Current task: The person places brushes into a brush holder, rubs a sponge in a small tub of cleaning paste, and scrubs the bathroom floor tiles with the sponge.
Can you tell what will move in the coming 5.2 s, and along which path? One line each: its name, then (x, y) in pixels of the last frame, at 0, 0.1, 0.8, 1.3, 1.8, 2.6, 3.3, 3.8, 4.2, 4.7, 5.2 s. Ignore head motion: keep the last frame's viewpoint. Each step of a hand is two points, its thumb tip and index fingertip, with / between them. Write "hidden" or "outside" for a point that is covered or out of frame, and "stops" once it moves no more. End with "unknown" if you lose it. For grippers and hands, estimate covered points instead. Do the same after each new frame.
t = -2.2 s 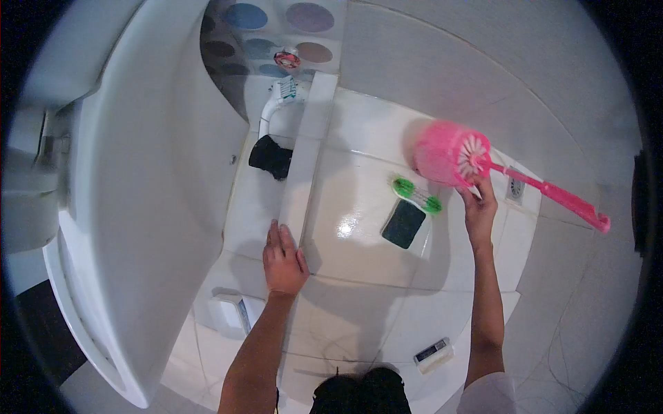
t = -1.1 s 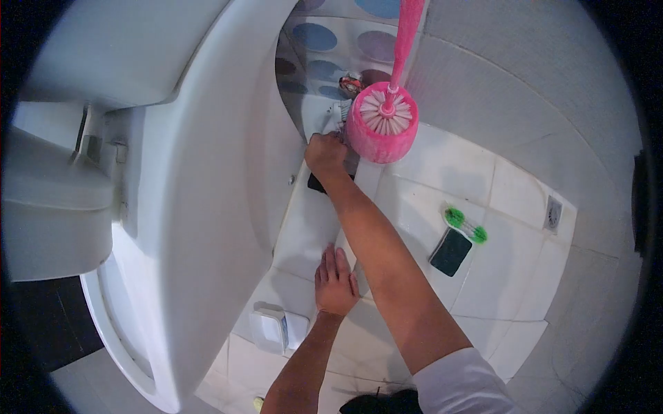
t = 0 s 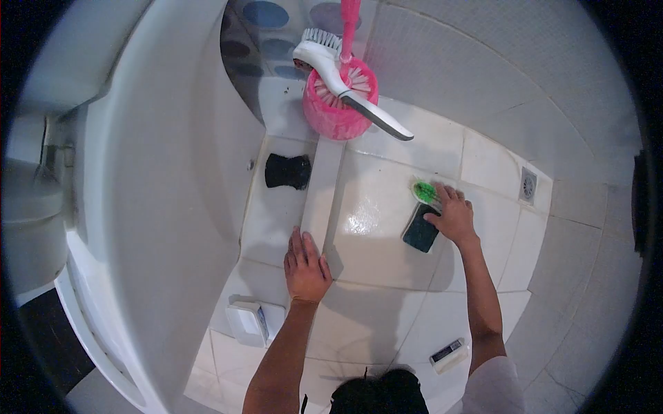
green and white scrub brush: (433, 197) (436, 195) (392, 65) (379, 73) (392, 82) (442, 123) (386, 86) (346, 51) (353, 54) stops
dark green rectangular sponge: (422, 228) (422, 228) (422, 228) (422, 228) (422, 228) (422, 228) (422, 228) (422, 228) (422, 228) (393, 154) (424, 123)
right hand: (435, 209)/(439, 185) (436, 206)/(442, 188) (391, 51)/(389, 56) (376, 75)/(384, 65) (427, 105)/(420, 86) (425, 115)/(451, 91) (389, 55)/(380, 54) (357, 53)/(364, 40) (438, 193)/(457, 178) (378, 169)/(389, 155) (411, 136)/(418, 123)

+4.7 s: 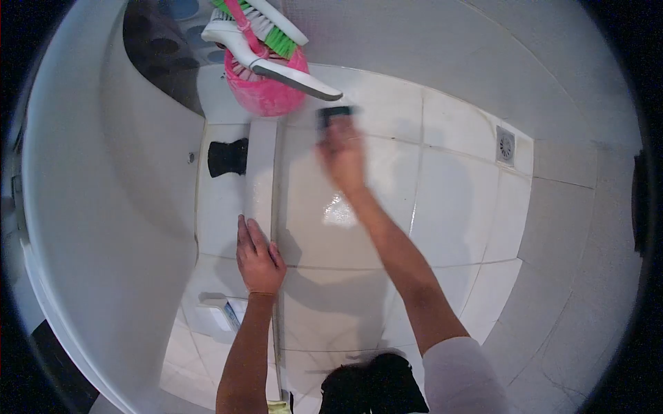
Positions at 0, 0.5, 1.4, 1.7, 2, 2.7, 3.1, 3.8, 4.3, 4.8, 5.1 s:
dark green rectangular sponge: (336, 123) (370, 86) (433, 153) (313, 167) (357, 80) (390, 205) (483, 283) (414, 271) (405, 221) (459, 241) (501, 209)
left hand: (270, 244)/(250, 220) (270, 242)/(250, 218) (270, 243)/(248, 220) (271, 244)/(249, 221) (270, 243)/(249, 220) (268, 241)/(250, 221) (327, 335)/(326, 323) (371, 323)/(362, 308) stops
right hand: (324, 142)/(333, 125) (359, 102)/(366, 87) (423, 162)/(428, 144) (309, 188)/(303, 166) (341, 93)/(347, 77) (378, 217)/(387, 199) (470, 282)/(481, 272) (397, 281)/(406, 266) (391, 233)/(397, 216) (445, 252)/(451, 237) (484, 208)/(493, 196)

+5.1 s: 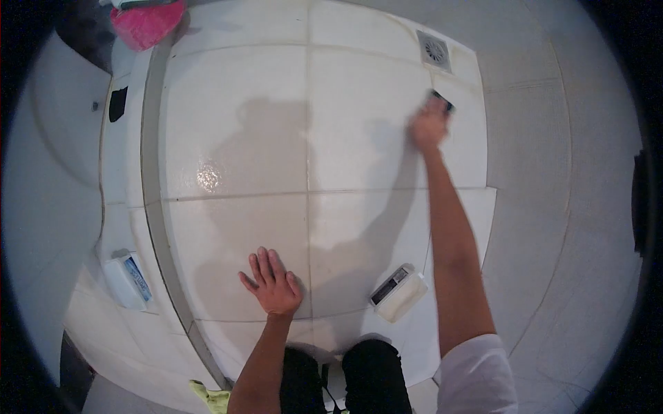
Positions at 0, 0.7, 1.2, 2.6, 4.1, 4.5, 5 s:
dark green rectangular sponge: (438, 105) (467, 246) (451, 229) (447, 195) (440, 149) (356, 118) (355, 140)
left hand: (288, 272)/(270, 250) (290, 275)/(275, 253) (321, 285)/(311, 266) unknown
right hand: (417, 111)/(427, 96) (453, 255)/(462, 240) (438, 242)/(446, 226) (437, 208)/(441, 191) (422, 156)/(429, 138) (349, 138)/(345, 117) (348, 162)/(343, 140)

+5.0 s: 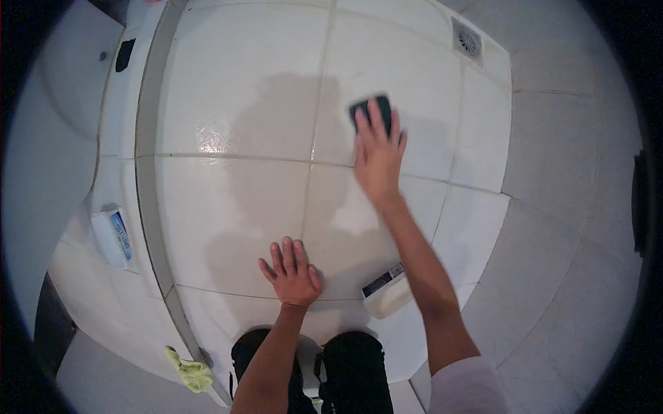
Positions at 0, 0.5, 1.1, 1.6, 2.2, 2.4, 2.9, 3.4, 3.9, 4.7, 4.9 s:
dark green rectangular sponge: (371, 115) (387, 133) (390, 96) (328, 69) (216, 155) (287, 81) (229, 167) (170, 163) (128, 220) (147, 60) (169, 127)
right hand: (360, 137)/(358, 112) (379, 156)/(375, 130) (382, 114)/(378, 90) (323, 99)/(315, 72) (231, 153)/(220, 131) (298, 106)/(273, 83) (247, 187)/(217, 183) (181, 184)/(161, 170) (143, 241)/(123, 233) (135, 79)/(134, 55) (168, 147)/(162, 125)

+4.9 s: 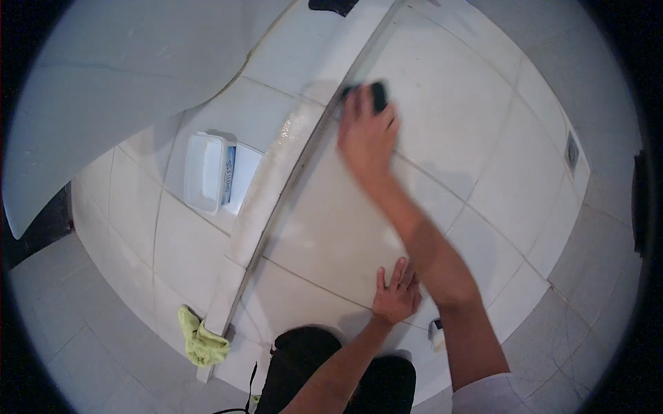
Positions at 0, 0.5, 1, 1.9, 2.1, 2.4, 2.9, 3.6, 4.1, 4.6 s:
dark green rectangular sponge: (365, 100) (386, 102) (513, 221) (476, 350) (472, 341) (466, 365) (466, 352) (468, 330) (448, 344) (480, 341)
left hand: (416, 292)/(418, 267) (416, 289)/(420, 263) (416, 288)/(419, 262) (329, 280)/(339, 258) (291, 286)/(299, 267) (319, 295)/(336, 278) (425, 342)/(440, 327) (431, 338)/(448, 328) (426, 331)/(438, 323) (354, 271)/(356, 249)
right hand: (351, 117)/(357, 94) (373, 122)/(375, 98) (502, 234)/(510, 213) (472, 354)/(481, 346) (468, 349)/(478, 342) (471, 365)/(476, 359) (469, 353)/(468, 349) (468, 330)/(474, 323) (448, 349)/(451, 338) (475, 352)/(480, 334)

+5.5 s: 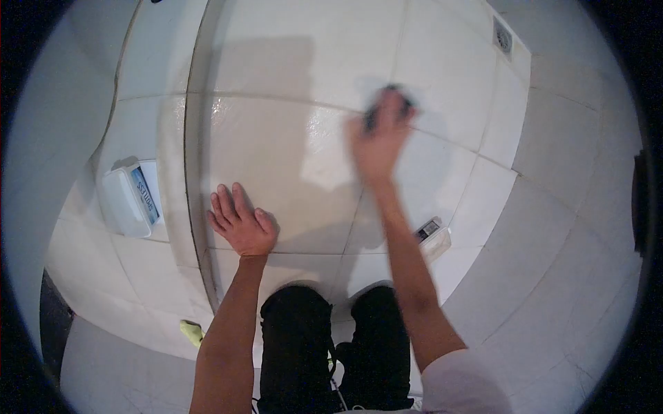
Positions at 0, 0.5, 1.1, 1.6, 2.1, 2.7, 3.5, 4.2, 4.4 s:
dark green rectangular sponge: (390, 108) (382, 168) (432, 112) (434, 140) (327, 29) (236, 88) (348, 137) (355, 106) (330, 38)
right hand: (355, 119)/(377, 90) (361, 185)/(372, 160) (414, 123)/(424, 101) (415, 149)/(425, 127) (308, 48)/(306, 15) (240, 119)/(213, 101) (338, 160)/(332, 133) (355, 131)/(339, 110) (312, 54)/(309, 27)

